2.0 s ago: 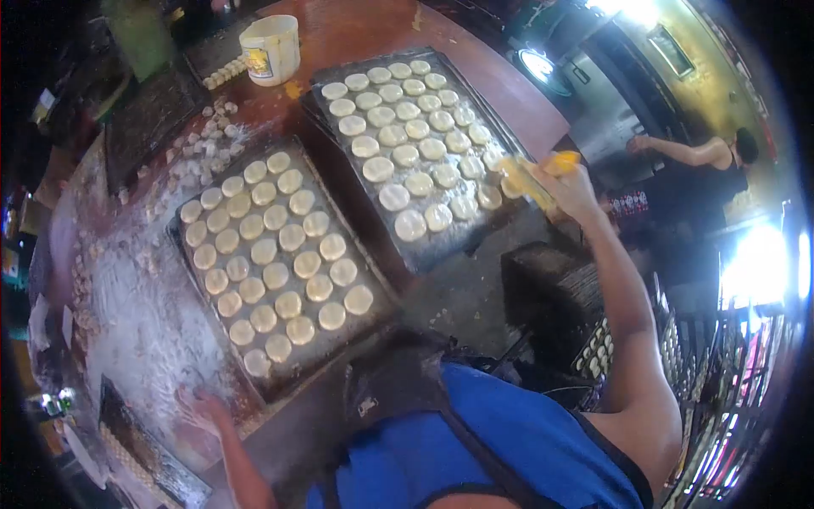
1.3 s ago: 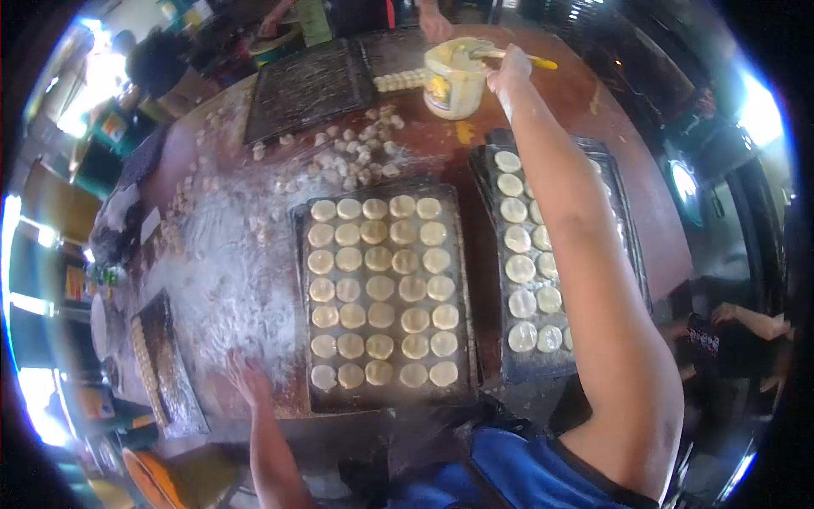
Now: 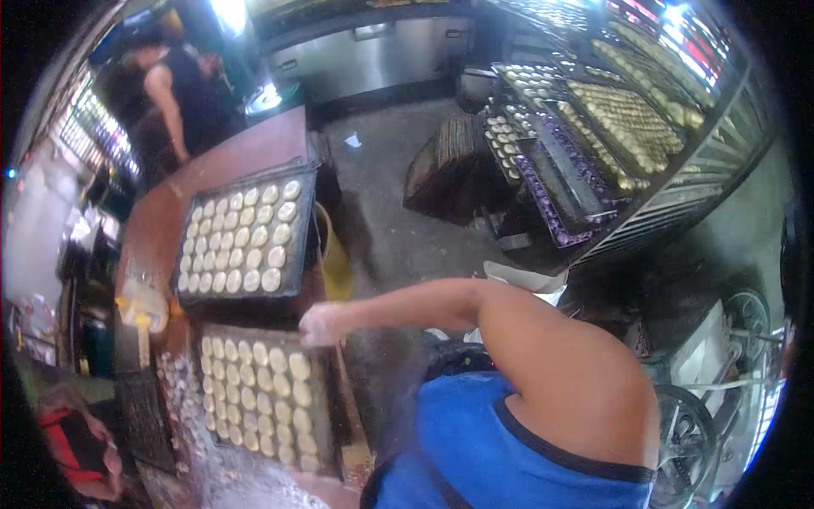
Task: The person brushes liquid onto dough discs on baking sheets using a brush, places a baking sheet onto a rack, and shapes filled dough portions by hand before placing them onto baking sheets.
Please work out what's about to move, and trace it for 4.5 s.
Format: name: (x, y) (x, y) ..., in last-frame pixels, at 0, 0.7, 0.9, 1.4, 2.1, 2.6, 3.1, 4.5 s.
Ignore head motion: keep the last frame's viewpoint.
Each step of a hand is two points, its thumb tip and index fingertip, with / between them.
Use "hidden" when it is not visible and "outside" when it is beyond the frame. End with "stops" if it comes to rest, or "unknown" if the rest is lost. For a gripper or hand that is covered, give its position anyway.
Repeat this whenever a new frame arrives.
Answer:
baking sheet of dough discs: (267, 397) (323, 108) (429, 30) outside outside hidden hidden hidden
baking sheet of dough discs: (244, 238) (244, 238) (244, 238) (244, 238) (244, 238) (244, 238) (238, 245) outside
left hand: (294, 452)/(293, 444) (232, 222)/(236, 218) (296, 74)/(295, 71) outside (377, 6)/(380, 5) (202, 333)/(201, 341) (245, 292)/(259, 292) outside
right hand: (307, 341)/(312, 337) (508, 190)/(479, 187) (526, 128)/(494, 87) outside outside (381, 8)/(369, 1) (279, 163)/(297, 157) outside

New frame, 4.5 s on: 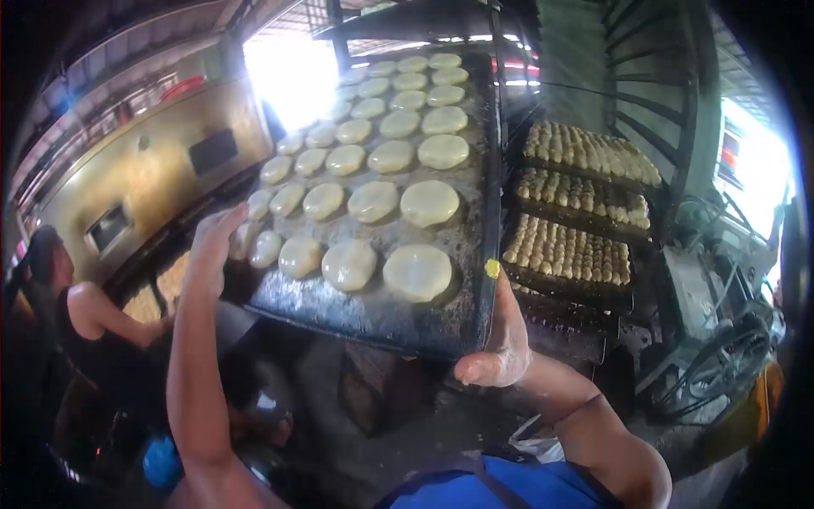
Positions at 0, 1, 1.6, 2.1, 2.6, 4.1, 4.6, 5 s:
left hand: (240, 205)/(250, 211) (229, 276)/(228, 267) unknown
right hand: (457, 381)/(460, 238) (465, 82)/(474, 78) outside outside unknown

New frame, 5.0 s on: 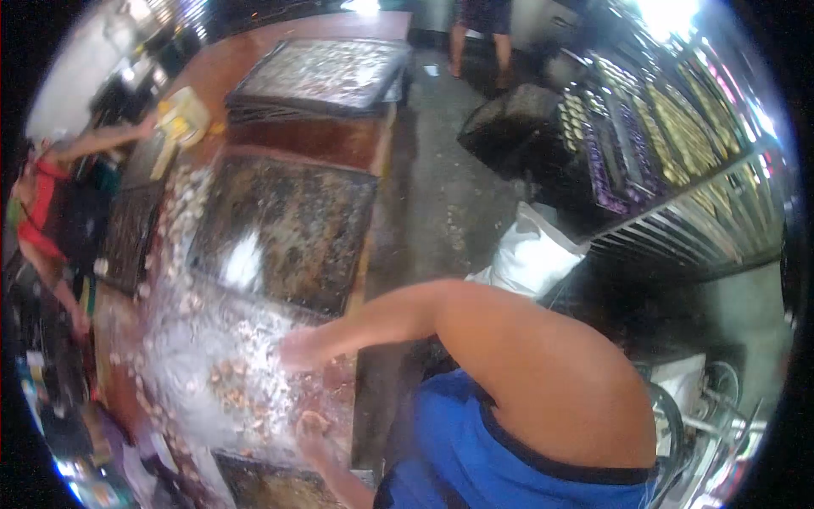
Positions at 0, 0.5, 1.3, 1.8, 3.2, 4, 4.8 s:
filled dough portion: hidden (288, 406) (300, 392) (312, 399) (333, 409) (198, 259) (211, 277)
filled dough portion: hidden hidden hidden hidden hidden (292, 443) (325, 300)
left hand: (306, 415)/(315, 415) (289, 428)/(277, 414) (298, 413)/(284, 413) (305, 421)/(291, 415) outside (292, 446)/(285, 448) (323, 297)/(321, 302)
right hand: (301, 365)/(303, 359) (297, 420)/(285, 407) (289, 399)/(274, 399) (306, 406)/(296, 410) (337, 423)/(322, 420) (191, 271)/(186, 264) (247, 166)/(259, 141)

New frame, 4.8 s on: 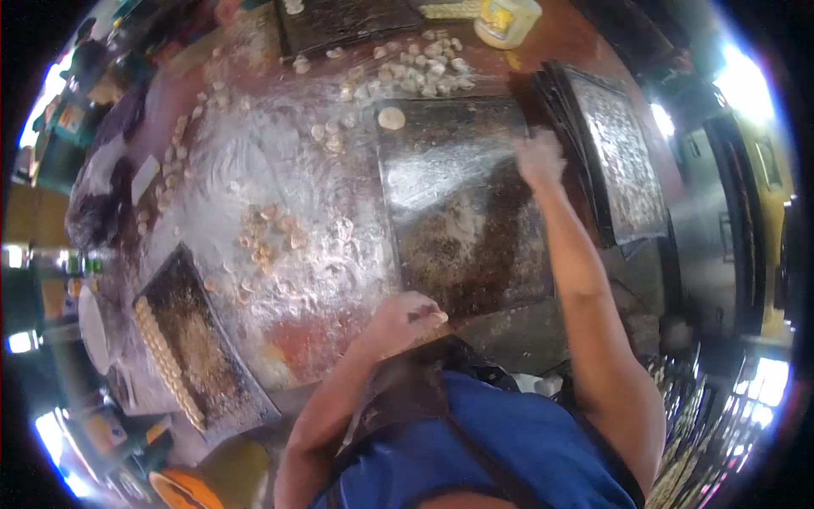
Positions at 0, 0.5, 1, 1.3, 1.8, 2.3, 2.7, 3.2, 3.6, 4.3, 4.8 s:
dark worn baking sheet: (464, 204) (440, 234) (399, 309) (399, 309) (465, 222) (431, 243) stops
filled dough portion: (435, 317) (368, 319) (259, 372) (266, 375) (296, 343) (266, 370) (262, 372) (250, 382) (261, 356) (278, 365) (287, 332)
left hand: (439, 317)/(429, 310) (363, 320)/(368, 312) (260, 372)/(268, 373) (259, 376)/(270, 367) (291, 340)/(297, 338) (264, 370)/(268, 362) (268, 371)/(276, 371) (244, 386)/(249, 373) (256, 351)/(268, 350) (266, 369)/(271, 350) (276, 341)/(273, 324)
right hand: (516, 139)/(542, 135) (512, 180)/(530, 174) (261, 331)/(256, 309) (330, 314)/(334, 297) (537, 200)/(554, 202) (451, 217)/(468, 191) (262, 334)/(258, 323) (257, 391)/(251, 376) (272, 325)/(266, 309) (277, 367)/(267, 353) (289, 342)/(281, 320)

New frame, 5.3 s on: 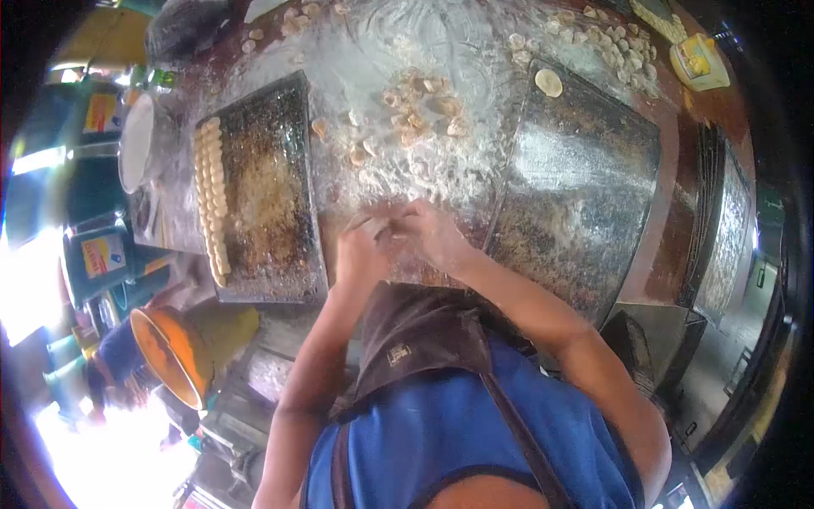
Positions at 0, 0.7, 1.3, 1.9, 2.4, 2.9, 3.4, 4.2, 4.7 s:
filled dough portion: (394, 229) (358, 202) (575, 111) (541, 108) stops
filled dough portion: hidden hidden hidden (395, 227) (331, 245) (381, 233) (387, 222) (490, 191) (530, 130)
left hand: (393, 231)/(390, 216) (278, 245)/(280, 228) (246, 181)/(243, 167) (393, 225)/(395, 223) (327, 249)/(340, 233) (360, 232)/(377, 213) (386, 233)/(390, 217) (203, 193)/(200, 182) (357, 238)/(366, 225)
right hand: (405, 230)/(394, 219) (334, 200)/(344, 161) (552, 112)/(565, 108) (414, 179)/(419, 171) (333, 251)/(336, 226) (377, 248)/(376, 225) (396, 222)/(391, 209) (475, 191)/(497, 177) (513, 145)/(530, 126)

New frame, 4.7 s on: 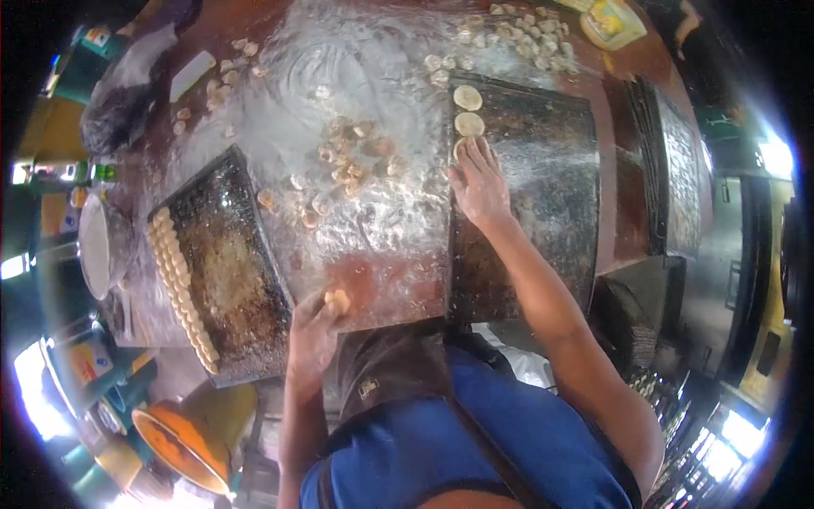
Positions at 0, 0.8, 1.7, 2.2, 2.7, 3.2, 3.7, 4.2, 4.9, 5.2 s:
filled dough portion: (336, 302) (306, 344) (353, 282) (330, 264) (467, 206) (449, 212) (432, 219) (444, 182) (459, 198) (459, 198)
filled dough portion: hidden hidden hidden hidden hidden (325, 287) (302, 275) (298, 311) (328, 299) (318, 304)
left hand: (331, 301)/(335, 285) (311, 317)/(319, 299) (348, 287)/(348, 272) (227, 294)/(224, 280) (204, 253)/(201, 247) (323, 283)/(324, 270) (294, 280)/(306, 266) (288, 309)/(300, 292) (324, 306)/(332, 281) (312, 300)/(321, 277)
right hand: (452, 168)/(464, 144) (330, 316)/(323, 293) (362, 282)/(360, 267) (307, 261)/(331, 228) (467, 196)/(479, 176) (419, 158)/(423, 138) (316, 293)/(316, 263) (437, 181)/(460, 175) (327, 306)/(324, 281) (321, 311)/(317, 292)

